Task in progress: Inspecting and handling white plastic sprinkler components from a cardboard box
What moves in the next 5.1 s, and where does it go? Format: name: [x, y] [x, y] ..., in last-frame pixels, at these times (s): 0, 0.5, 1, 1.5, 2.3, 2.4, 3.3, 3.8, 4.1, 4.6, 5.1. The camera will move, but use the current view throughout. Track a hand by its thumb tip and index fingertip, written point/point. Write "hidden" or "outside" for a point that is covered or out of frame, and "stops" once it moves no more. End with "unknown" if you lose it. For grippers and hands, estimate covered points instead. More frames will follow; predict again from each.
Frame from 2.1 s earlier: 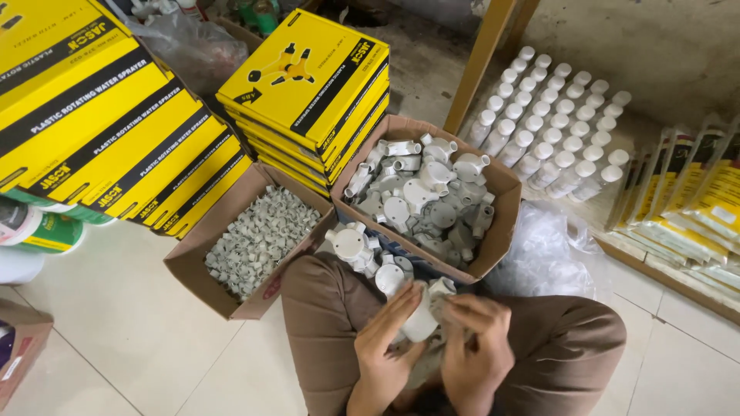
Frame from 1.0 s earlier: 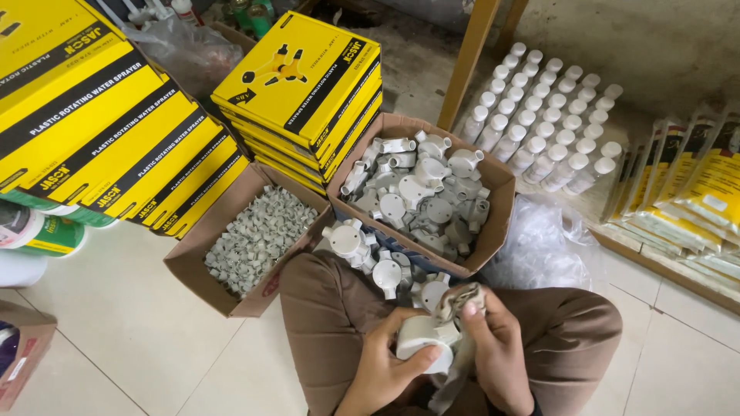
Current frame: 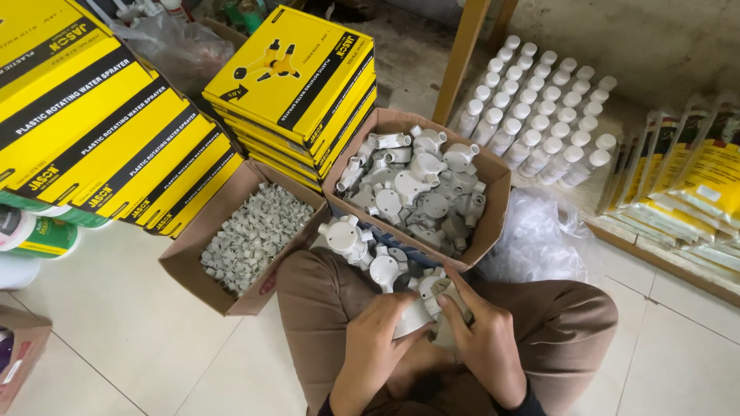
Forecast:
white round plastic junction fitting: [410, 315] [391, 303] [380, 314] [400, 334] [359, 319] [351, 322] [339, 335] [337, 316] [334, 325] [330, 320] [380, 315]
beige wiping cloth: [447, 307] [441, 314] [434, 327] [447, 344] [359, 329] [346, 326] [329, 337] [325, 344] [323, 331] [312, 328] [405, 324]
left hand: [428, 323]/[414, 299] [375, 288]/[401, 286] [375, 306]/[367, 292] [408, 347]/[383, 313] [324, 312]/[342, 286] [313, 320]/[338, 292] [285, 360]/[308, 317] [280, 348]/[306, 307] [275, 364]/[293, 310] [273, 348]/[297, 299] [324, 307]/[355, 286]
right hand: [441, 303]/[445, 266] [440, 323]/[449, 305] [432, 322]/[449, 278] [440, 317]/[428, 286] [368, 353]/[356, 318] [349, 348]/[336, 310] [340, 327]/[317, 320] [342, 354]/[321, 344] [335, 323]/[314, 314] [327, 325]/[301, 318] [409, 305]/[400, 289]

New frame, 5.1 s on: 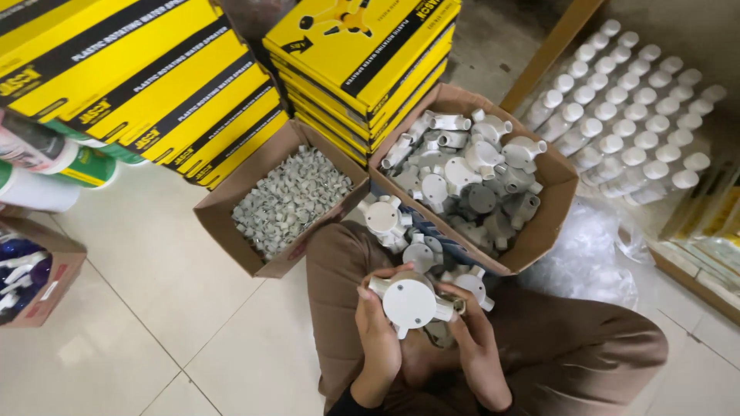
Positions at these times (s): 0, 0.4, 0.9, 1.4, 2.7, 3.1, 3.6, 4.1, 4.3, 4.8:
white round plastic junction fitting: [408, 303] [432, 280] [422, 259] [416, 277] stops
white round plastic junction fitting: [434, 188] [434, 188] [434, 188] [436, 185] [359, 244] [420, 299] [479, 312] [474, 309] [466, 316] [460, 319]
beige wiping cloth: [443, 324] [454, 311] [444, 293] [451, 269] [441, 315] [459, 321] [484, 344] [479, 347] [501, 317] [491, 323]
left hand: [364, 292]/[396, 274] [410, 266]/[410, 262] [399, 257]/[393, 254] [436, 201]/[435, 186] [331, 249]/[364, 217] [404, 336]/[412, 271] [455, 322]/[493, 296] [448, 289]/[483, 285] [452, 302]/[484, 297] [440, 300]/[476, 296]
right hand: [452, 306]/[442, 285] [461, 285]/[457, 278] [451, 267]/[454, 257] [471, 217]/[459, 209] [461, 275]/[461, 246] [457, 309]/[458, 309] [501, 350]/[481, 340] [489, 356]/[479, 340] [508, 334]/[498, 318] [508, 339]/[486, 324]

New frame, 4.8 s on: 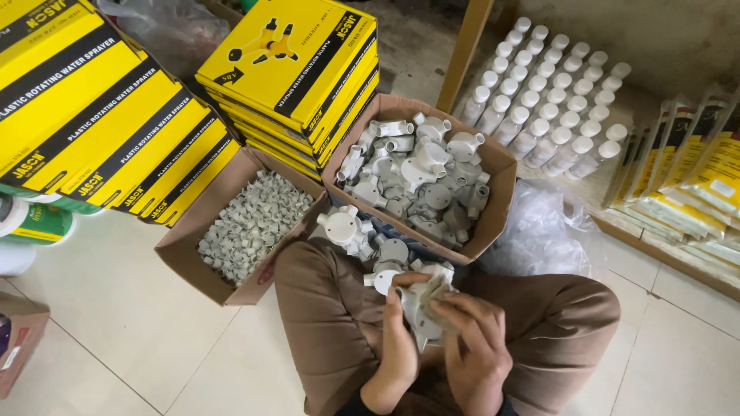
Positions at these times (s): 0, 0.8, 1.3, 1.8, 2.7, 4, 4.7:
white round plastic junction fitting: [422, 307] [413, 307] [416, 311] [391, 292] [407, 295] [416, 313] [423, 315]
beige wiping cloth: [438, 302] [418, 303] [427, 304] [438, 316] [425, 341] [435, 318] [418, 346]
left hand: [389, 289]/[425, 280] [382, 300]/[415, 287] [381, 297]/[418, 288] [355, 288]/[389, 264] [393, 290]/[413, 280] [398, 292]/[425, 270] [388, 309]/[424, 301]
right hand: [456, 314]/[432, 303] [434, 319]/[418, 308] [439, 312]/[422, 302] [441, 323]/[442, 315] [426, 333]/[422, 335] [430, 331]/[431, 319] [409, 334]/[417, 339]

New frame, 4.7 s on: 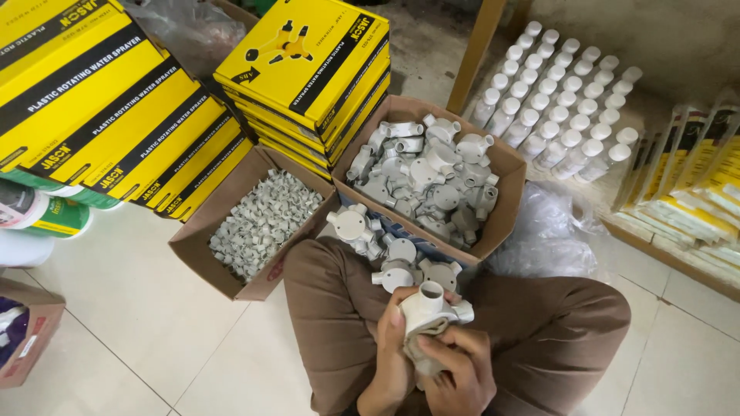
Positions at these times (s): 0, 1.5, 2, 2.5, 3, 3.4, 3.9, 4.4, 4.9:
white round plastic junction fitting: [429, 315] [419, 293] [419, 282] [421, 249] [362, 230] [347, 228] [317, 221] [318, 225] [340, 223]
beige wiping cloth: [424, 344] [435, 310] [448, 293] [456, 249] [388, 225] [371, 225] [357, 233] [348, 239] [364, 262]
left hand: [396, 307]/[431, 300] [400, 294]/[408, 279] [402, 281]/[408, 259] [419, 259]/[424, 225] [333, 215]/[360, 216] [319, 208]/[349, 217] [299, 231]/[316, 209] [307, 197]/[322, 208] [327, 191]/[339, 213]
right hand: [415, 332]/[424, 337] [429, 308]/[431, 300] [446, 285]/[452, 277] [462, 247]/[466, 234] [385, 239]/[386, 210] [380, 214]/[377, 210] [355, 195]/[359, 206] [344, 208]/[352, 216] [398, 210]/[382, 220]

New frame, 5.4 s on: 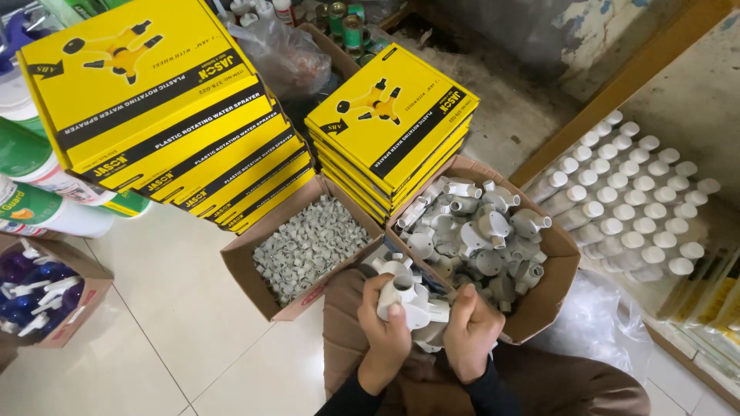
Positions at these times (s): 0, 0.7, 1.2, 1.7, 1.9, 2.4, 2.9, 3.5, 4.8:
white round plastic junction fitting: [405, 303] [419, 301] [447, 316] [471, 343] [499, 365] [521, 359] [566, 392] [545, 373] outside
beige wiping cloth: [437, 328] [443, 314] [464, 329] [481, 382] [485, 392] [513, 412] outside outside hidden
left hand: [396, 302]/[400, 286] [413, 284]/[414, 273] [448, 301]/[446, 289] [460, 312]/[466, 312] [473, 320]/[490, 323] [510, 337]/[520, 329] [537, 360]/[556, 352] [545, 350]/[546, 329] [544, 403]/[565, 393]
right hand: [472, 290]/[467, 327] [433, 317]/[449, 290] [441, 342]/[473, 313] [528, 347]/[513, 369] [541, 335]/[520, 337] [538, 398]/[561, 340] [576, 389]/[573, 333] [547, 399]/[539, 382] outside

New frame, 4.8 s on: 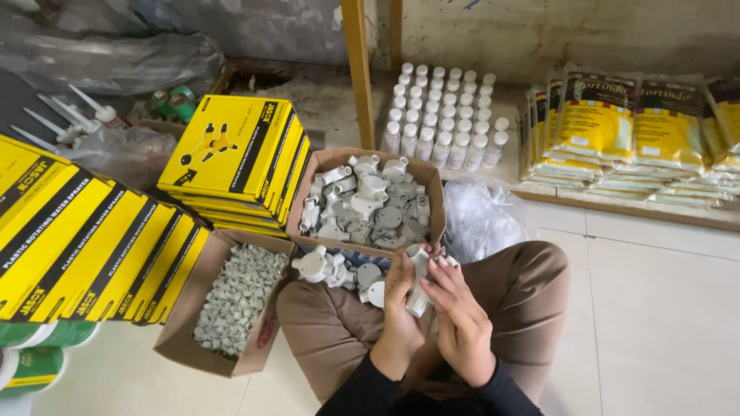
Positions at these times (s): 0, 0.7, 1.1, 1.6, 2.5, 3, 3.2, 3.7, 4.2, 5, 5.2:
white round plastic junction fitting: [422, 281] [451, 272] [427, 266] [379, 269] [416, 273] [416, 273] [416, 273] [416, 273] hidden hidden hidden
white round plastic junction fitting: [371, 188] [371, 188] [371, 188] [371, 188] [371, 188] [373, 185] [374, 194] [385, 198] [445, 250] [440, 258] [440, 265]
beige wiping cloth: hidden hidden [442, 279] [438, 303] [446, 305] [426, 256] [422, 264] [409, 230] [474, 241] [443, 263] [459, 296]
left hand: [408, 264]/[423, 250] [407, 254]/[437, 243] [403, 269]/[418, 246] [374, 259]/[357, 261] [394, 265]/[382, 255] [371, 185]/[359, 184] [373, 190]/[361, 196] [383, 191]/[379, 185] [422, 240]/[432, 210] [413, 251]/[430, 236] [413, 255]/[429, 236]
right hand: [440, 301]/[424, 282] [432, 298]/[417, 276] [461, 258]/[451, 236] [448, 257]/[439, 254] [452, 261]/[445, 270] [395, 205]/[395, 206] [387, 209]/[384, 210] [396, 208]/[401, 216] [476, 256]/[485, 229] [444, 294]/[437, 279] [462, 277]/[456, 263]

